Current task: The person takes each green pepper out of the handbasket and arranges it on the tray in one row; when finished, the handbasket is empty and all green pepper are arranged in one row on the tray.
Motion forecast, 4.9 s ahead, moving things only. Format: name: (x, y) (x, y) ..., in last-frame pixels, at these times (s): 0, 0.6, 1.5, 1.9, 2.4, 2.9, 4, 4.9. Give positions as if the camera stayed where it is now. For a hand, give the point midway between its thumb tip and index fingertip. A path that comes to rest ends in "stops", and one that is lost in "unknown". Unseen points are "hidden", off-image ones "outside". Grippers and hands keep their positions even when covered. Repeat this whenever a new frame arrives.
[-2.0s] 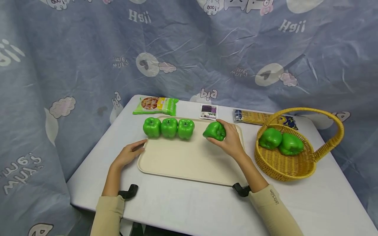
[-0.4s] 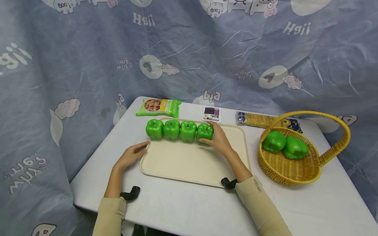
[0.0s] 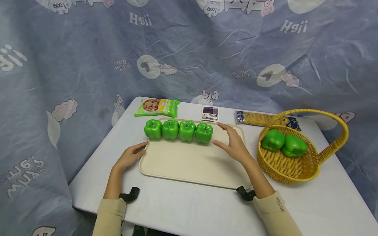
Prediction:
green bell pepper: (273, 140) (273, 140) (273, 141) (272, 142) (271, 143) (273, 142) (265, 138) (226, 137)
right hand: (220, 133) (273, 138) (273, 141) (274, 142) (274, 142) (276, 142) (272, 138) (232, 133)

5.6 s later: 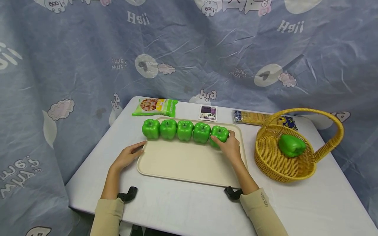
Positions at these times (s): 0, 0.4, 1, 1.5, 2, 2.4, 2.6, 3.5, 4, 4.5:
green bell pepper: (292, 146) (292, 146) (292, 146) (292, 146) (291, 144) (290, 144) (286, 144) (283, 144) (286, 142) (284, 149)
right hand: (225, 133) (225, 133) (236, 133) (285, 136) (296, 137) (294, 139) (291, 140) (291, 142) (297, 144) (292, 145)

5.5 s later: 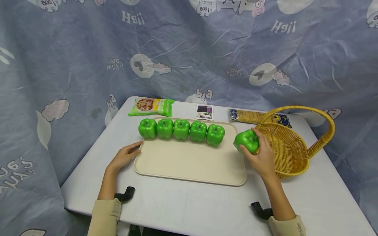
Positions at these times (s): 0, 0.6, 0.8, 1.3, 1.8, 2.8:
green bell pepper: (246, 142) (236, 137) (235, 137) (233, 141) (233, 141) hidden
right hand: (251, 137) (243, 133) (242, 133) (239, 137) (240, 140) unknown

